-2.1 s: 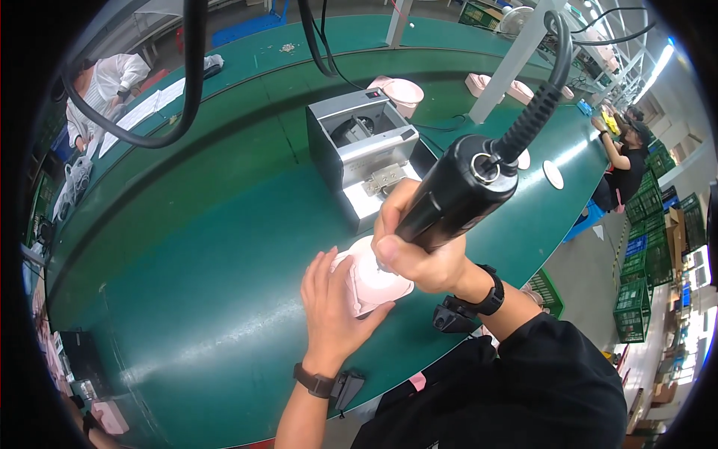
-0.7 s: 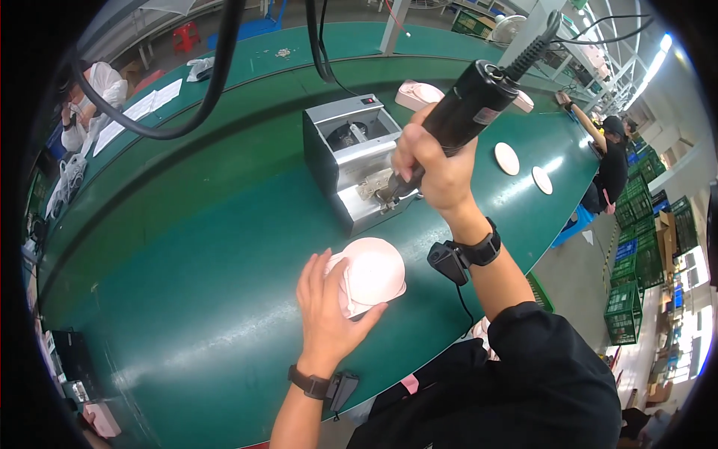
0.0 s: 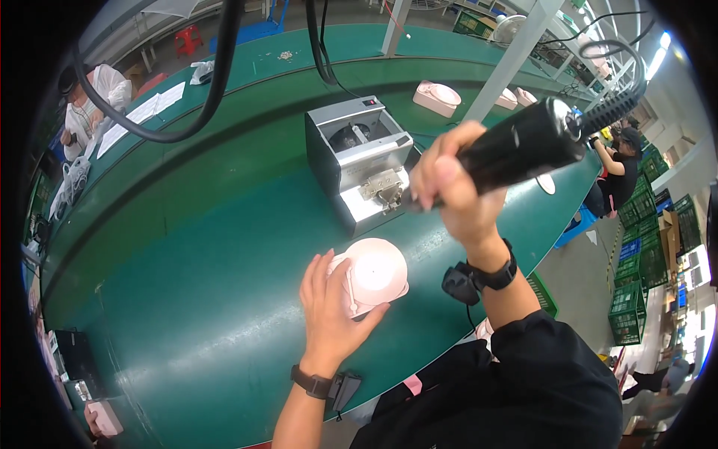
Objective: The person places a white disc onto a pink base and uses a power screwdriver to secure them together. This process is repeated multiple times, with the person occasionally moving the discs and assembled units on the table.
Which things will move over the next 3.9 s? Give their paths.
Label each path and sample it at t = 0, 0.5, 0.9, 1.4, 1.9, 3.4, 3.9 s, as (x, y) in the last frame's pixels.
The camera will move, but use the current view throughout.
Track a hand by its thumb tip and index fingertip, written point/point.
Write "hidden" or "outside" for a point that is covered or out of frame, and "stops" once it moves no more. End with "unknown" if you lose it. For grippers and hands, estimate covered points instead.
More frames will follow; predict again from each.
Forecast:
black power screwdriver: (505, 155) (466, 131) (472, 197) (433, 211) (409, 208) (454, 222) (454, 222)
pink base with white disc: (369, 276) (370, 277) (374, 278) (378, 281) (382, 285) (447, 63) (447, 63)
pink base: hidden hidden hidden (120, 430) (120, 430) (320, 278) (266, 320)
right hand: (430, 160)/(440, 158) (410, 150)/(418, 149) (390, 234)/(405, 220) (366, 257)/(380, 237) (357, 252)/(371, 232) (493, 270)/(496, 268) (502, 252)/(502, 248)

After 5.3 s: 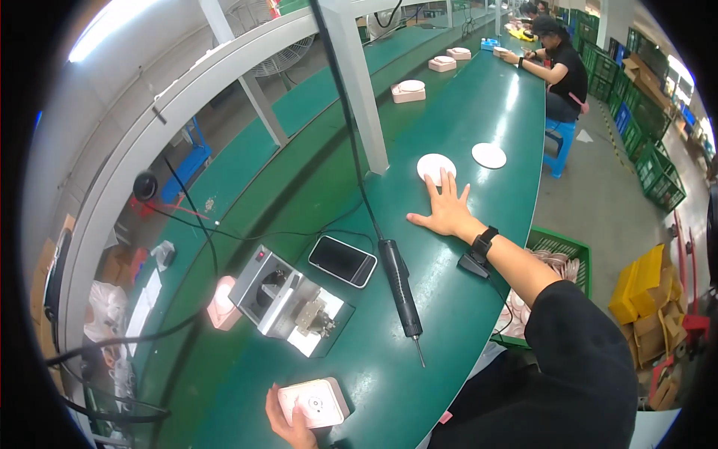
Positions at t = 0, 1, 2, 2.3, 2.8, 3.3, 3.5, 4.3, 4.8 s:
black power screwdriver: (401, 290) (401, 290) (401, 290) (401, 290) (401, 290) (401, 290) (401, 290) (395, 270) (302, 270)
pink base: (312, 404) (305, 396) (307, 398) (332, 404) (358, 391) (358, 398) (363, 387) (344, 412) (322, 418)
white disc: (435, 168) (435, 168) (426, 175) (448, 230) (380, 358) (383, 361) (382, 357) (373, 356) (376, 351)
left hand: (298, 407)/(271, 388) (294, 393)/(274, 382) (299, 393)/(278, 377) (346, 390)/(328, 372) (396, 389)/(341, 362) (397, 389)/(342, 363) (396, 389)/(340, 361) (389, 386)/(340, 361) (386, 384)/(334, 357)
right hand: (411, 220)/(433, 176) (325, 261)/(325, 262) (422, 190)/(424, 167) (450, 247)/(436, 233) (411, 370)/(392, 376) (422, 384)/(403, 349) (424, 311)/(426, 276) (391, 274)/(394, 247) (272, 304)/(281, 289)

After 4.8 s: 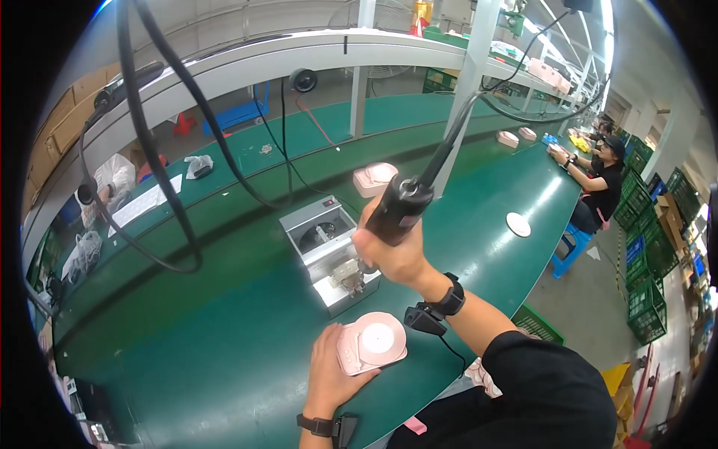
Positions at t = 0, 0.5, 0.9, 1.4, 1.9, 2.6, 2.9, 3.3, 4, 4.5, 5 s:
black power screwdriver: (392, 219) (367, 217) (412, 258) (440, 204) (401, 210) (421, 280) (421, 292) (425, 310) (427, 303) (418, 287) (410, 284)
pink base: (369, 347) (360, 347) (343, 351) (354, 354) (351, 352) (343, 354) (348, 356) (342, 355) (348, 357) (350, 352) (353, 347)
white disc: (379, 338) (374, 338) (366, 340) (370, 342) (366, 341) (359, 344) (362, 345) (354, 343) (357, 349) (359, 345) (361, 340)
left hand: (373, 373)/(340, 327) (374, 372)/(335, 325) (379, 371)/(339, 326) (377, 371)/(346, 328) (371, 371)/(342, 329) (374, 370)/(345, 329) (377, 364)/(362, 337) (373, 360)/(369, 354) (381, 361)/(356, 332) unknown
right hand: (353, 233)/(365, 225) (331, 243)/(349, 248) (371, 280)/(385, 270) (374, 208)/(387, 200) (358, 220)/(367, 216) (372, 305)/(389, 295) (375, 319)/(390, 307) (371, 340)/(386, 326) (375, 327)/(389, 315) (373, 309)/(386, 299) (368, 310)/(378, 301)

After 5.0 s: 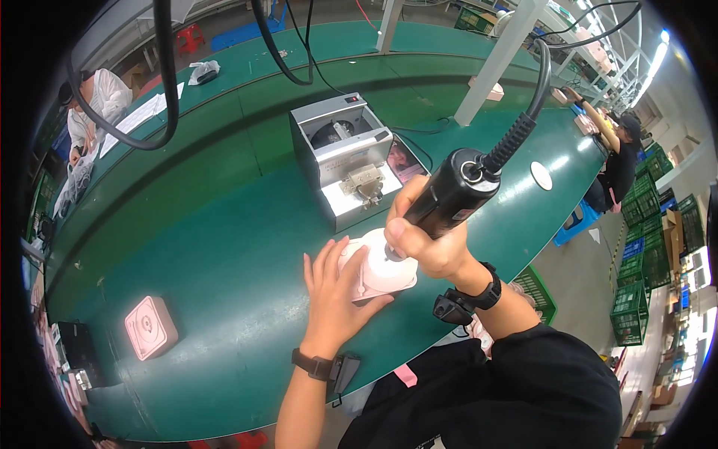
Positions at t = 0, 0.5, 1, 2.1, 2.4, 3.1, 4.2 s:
black power screwdriver: (445, 200) (454, 192) (444, 202) (444, 202) (444, 202) (444, 202) (398, 107)
pink base: (377, 267) (280, 312) (218, 154) stops
pink base: (150, 328) (150, 328) hidden (358, 285) (366, 284) (373, 282) (366, 272)
white disc: (387, 259) (285, 300) (224, 140) stops
white disc: (541, 175) (541, 175) (541, 175) (406, 267) (382, 269) (381, 267) (371, 263)
left hand: (386, 299)/(363, 250) (317, 304)/(285, 265) (145, 309)/(137, 307) (376, 310)/(342, 253) (381, 317)/(348, 255) (378, 311)/(342, 252) (375, 297)/(339, 251)
right hand: (389, 224)/(403, 215) (444, 179)/(444, 180) (502, 176)/(519, 164) (412, 279)/(409, 258) (378, 294)/(389, 235) (450, 218)/(472, 193) (348, 129)/(364, 139)

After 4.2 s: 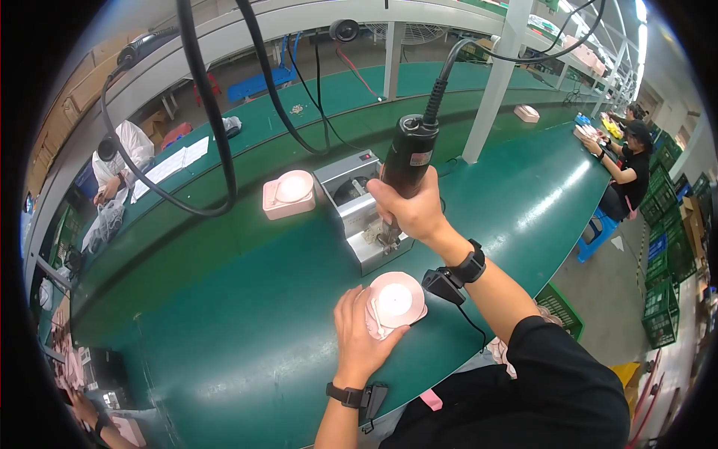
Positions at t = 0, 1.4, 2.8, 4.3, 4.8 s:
black power screwdriver: (406, 166) (435, 243) (435, 247) (466, 240) (466, 240)
pink base: (393, 308) (386, 310) (394, 309) (224, 270) (224, 270)
white disc: (396, 299) (393, 302) (398, 301) (225, 261) (225, 261)
left hand: (403, 329)/(368, 291) (388, 322)/(385, 314) (403, 332)/(379, 297) (274, 329)/(245, 318) (270, 332)/(247, 322)
right hand: (368, 187)/(382, 194) (383, 285)/(395, 268) (387, 279)/(399, 266) (445, 223)/(434, 199) (453, 219)/(441, 198)

